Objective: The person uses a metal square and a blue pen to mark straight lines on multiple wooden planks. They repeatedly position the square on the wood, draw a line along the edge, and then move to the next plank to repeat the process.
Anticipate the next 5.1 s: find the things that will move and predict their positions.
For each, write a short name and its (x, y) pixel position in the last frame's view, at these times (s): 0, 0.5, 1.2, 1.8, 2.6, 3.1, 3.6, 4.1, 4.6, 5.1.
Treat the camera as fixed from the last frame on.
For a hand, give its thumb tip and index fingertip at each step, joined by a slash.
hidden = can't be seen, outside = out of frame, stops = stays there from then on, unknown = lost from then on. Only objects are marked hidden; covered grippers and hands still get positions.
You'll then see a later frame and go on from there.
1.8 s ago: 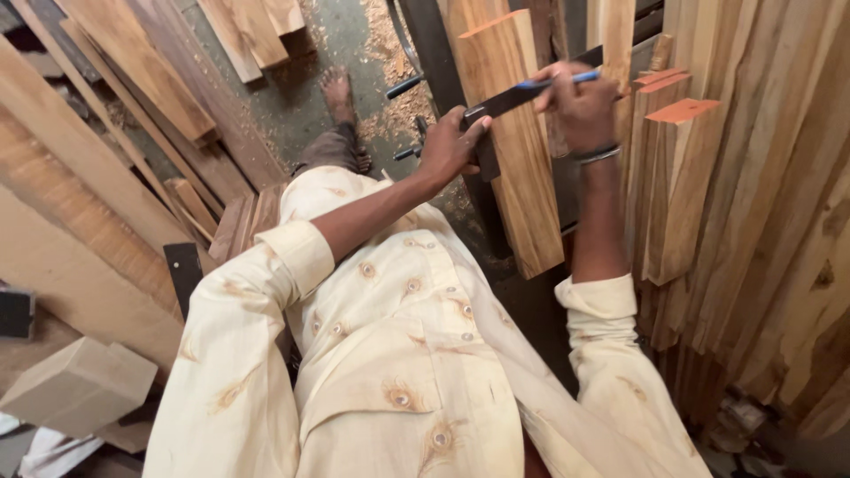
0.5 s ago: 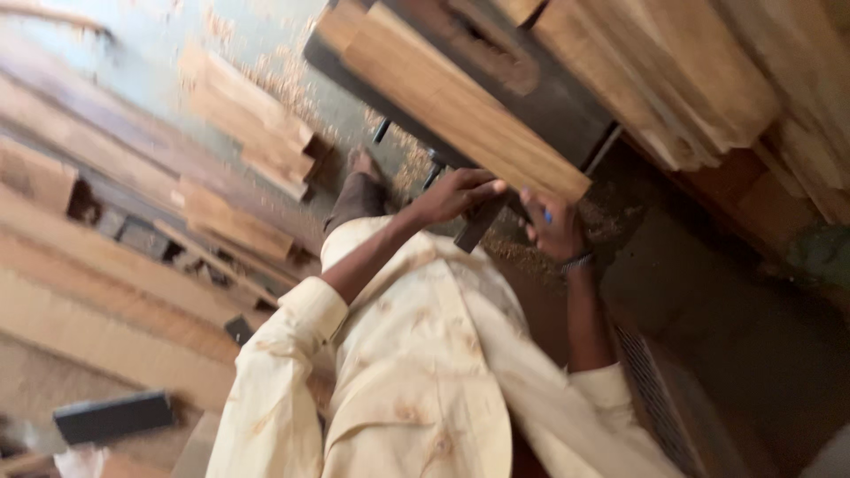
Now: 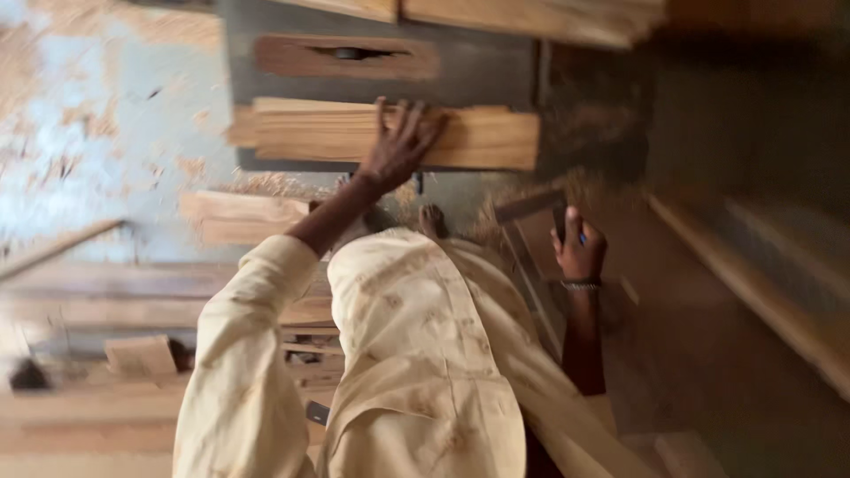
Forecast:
metal try square: (547, 202) (602, 248) (593, 242) (518, 213) (455, 115) (467, 116) (465, 118) (471, 113) stops
blue pen: (582, 239) hidden hidden (559, 202) (591, 194) (590, 206) (560, 188) (498, 130) (496, 127) (500, 123)
wide-grained wooden plank: (396, 134) (357, 80) (408, 136) (431, 125) stops
left hand: (425, 162)/(449, 113) (424, 153)/(412, 131) (405, 144)/(407, 146) (495, 239)/(506, 208) (433, 173)/(458, 161) (447, 180)/(470, 161) (446, 176)/(468, 162) (449, 182)/(471, 158) (449, 180)/(473, 162) (448, 174)/(476, 161)
right hand: (573, 209)/(557, 237) (617, 269)/(592, 273) (614, 258)/(589, 270) (556, 200)/(545, 206) (586, 191)/(566, 199) (586, 199)/(565, 207) (574, 192)/(554, 174) (497, 126)/(499, 110) (497, 125)/(499, 112) (496, 122)/(497, 127)

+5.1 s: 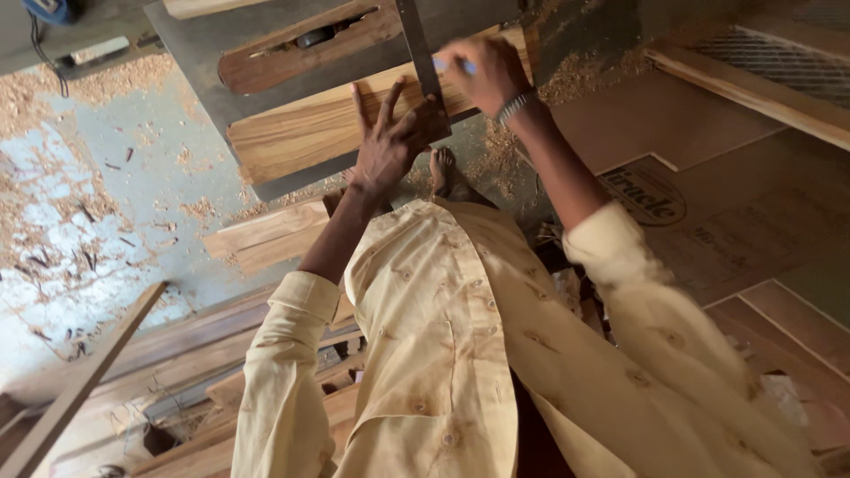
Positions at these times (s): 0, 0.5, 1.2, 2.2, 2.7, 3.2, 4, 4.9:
metal try square: (424, 66) (433, 74) (435, 69) (444, 61) (440, 51) (439, 51) (444, 55) (327, 104)
blue pen: (456, 65) (477, 143) (534, 154) (526, 127) (519, 105) (475, 83) (503, 137) (419, 112)
left hand: (423, 144)/(445, 120) (425, 140)/(454, 125) (435, 143)/(458, 112) (444, 132)/(466, 103) (442, 131)/(462, 97) (441, 127)/(463, 104) (445, 130)/(461, 104) (377, 161)/(377, 153)
right hand: (450, 66)/(454, 71) (475, 146)/(473, 141) (533, 151)/(525, 140) (522, 122)/(517, 113) (515, 100)/(509, 89) (467, 69)/(465, 64) (493, 135)/(491, 130) (405, 171)/(399, 129)

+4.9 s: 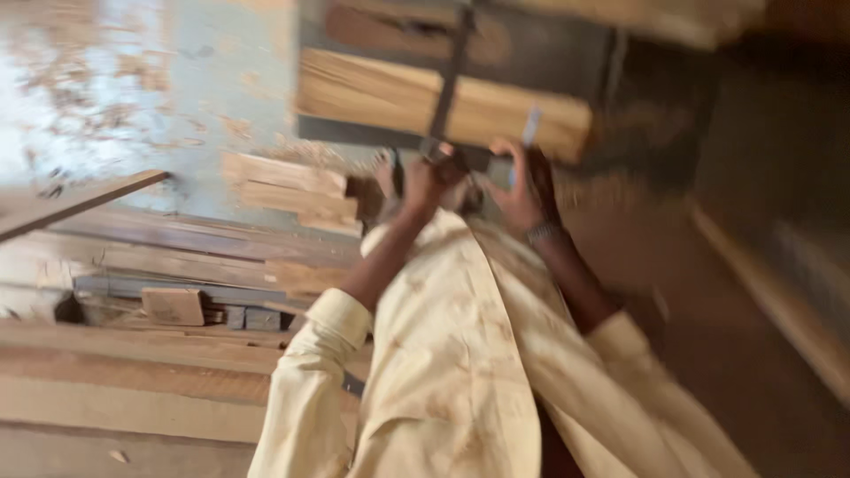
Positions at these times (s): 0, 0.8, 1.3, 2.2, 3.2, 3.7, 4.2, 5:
metal try square: (445, 100) (419, 97) (426, 94) (441, 94) (443, 108) (443, 104) stops
blue pen: (525, 143) (490, 129) (499, 129) (443, 106) (460, 73) (463, 62) (435, 126) (501, 128)
left hand: (455, 165)/(457, 159) (421, 138)/(424, 142) (428, 136)/(431, 139) (442, 136)/(443, 144) (445, 142)/(444, 145) (445, 140)/(442, 146) stops
right hand: (483, 181)/(503, 146) (455, 170)/(466, 136) (462, 167)/(478, 139) (432, 104)/(431, 109) (449, 73)/(449, 79) (453, 62)/(455, 66) (425, 125)/(425, 128) (471, 170)/(474, 132)

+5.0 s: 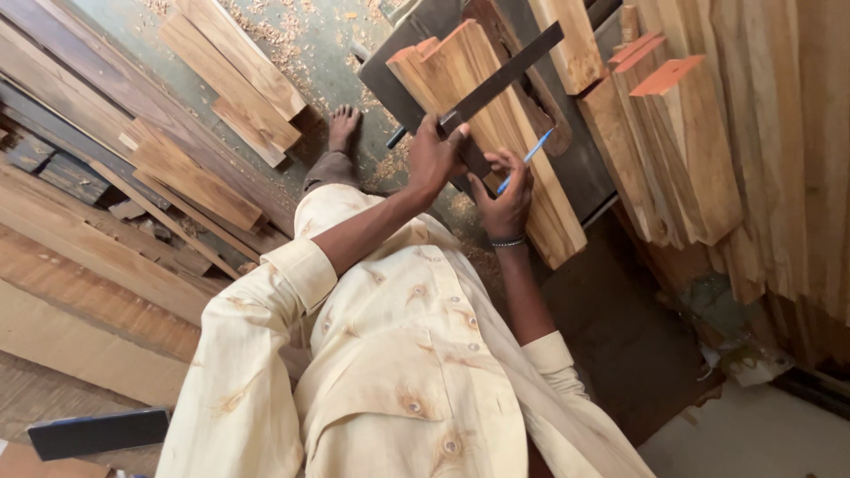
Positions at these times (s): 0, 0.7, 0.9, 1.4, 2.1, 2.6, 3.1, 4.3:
metal try square: (489, 89) (486, 81) (485, 86) (481, 93) (490, 89) (489, 90) (481, 98) (471, 311)
blue pen: (525, 161) (538, 148) (520, 115) (504, 81) (545, 57) (477, 114) (597, 77) hidden
wide-grained wooden plank: (513, 139) (513, 139) (513, 139) (513, 139) (513, 139) (513, 139) (513, 139) (608, 220)
left hand: (465, 124)/(450, 126) (469, 117)/(452, 113) (470, 117)/(447, 112) (470, 118)/(443, 108) (473, 118)/(445, 103) (469, 120)/(442, 112) (469, 127)/(451, 118) (479, 197)/(553, 190)
right hand: (469, 173)/(502, 146) (497, 153)/(522, 126) (545, 106)/(518, 92) (512, 61)/(499, 73) (546, 41)/(531, 53) (465, 109)/(471, 107) (588, 43)/(576, 40) (457, 318)/(451, 323)

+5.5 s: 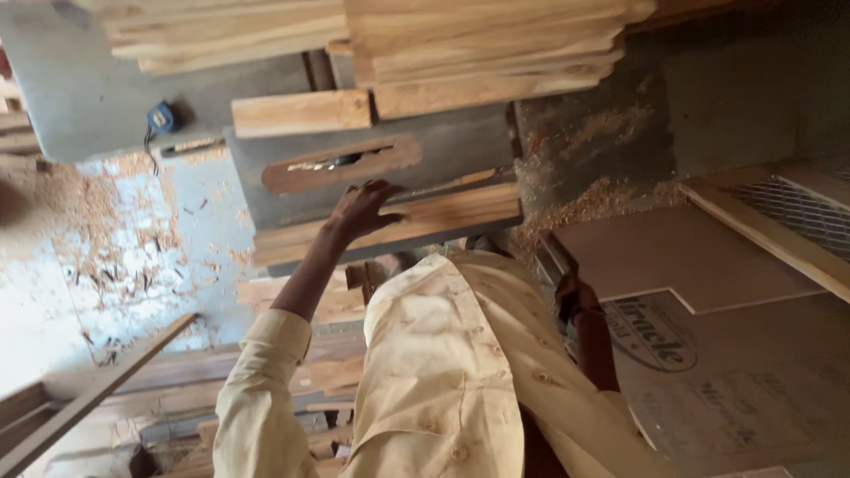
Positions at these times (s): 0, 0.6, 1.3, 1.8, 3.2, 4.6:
metal try square: (558, 256) (592, 223) (554, 169) (533, 156) (570, 205) hidden
blue pen: hidden hidden hidden hidden (577, 246) (607, 275)
wooden plank with orange end: (393, 214) (393, 214) (416, 203) (401, 196) (419, 173) (415, 147)
wooden plank with orange end: (393, 231) (393, 231) (420, 219) (404, 218) (431, 199) hidden
left hand: (403, 219)/(403, 188) (307, 185)/(304, 180) (282, 203)/(284, 228) (270, 209)/(277, 216) (423, 205)/(429, 151) (474, 174)/(485, 156)
right hand: (564, 269)/(570, 276) (566, 226)/(563, 241) (541, 171)/(548, 197) (526, 175)/(535, 198) (560, 232)/(552, 237) (617, 273)/(611, 256)

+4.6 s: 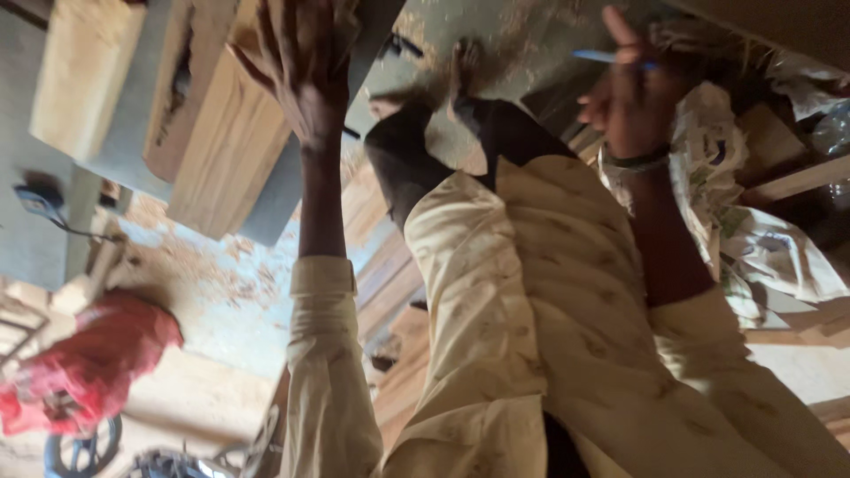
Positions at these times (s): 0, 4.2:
left hand: (347, 44)/(330, 14) (380, 56)/(357, 16)
right hand: (627, 52)/(612, 14) outside/(415, 13)

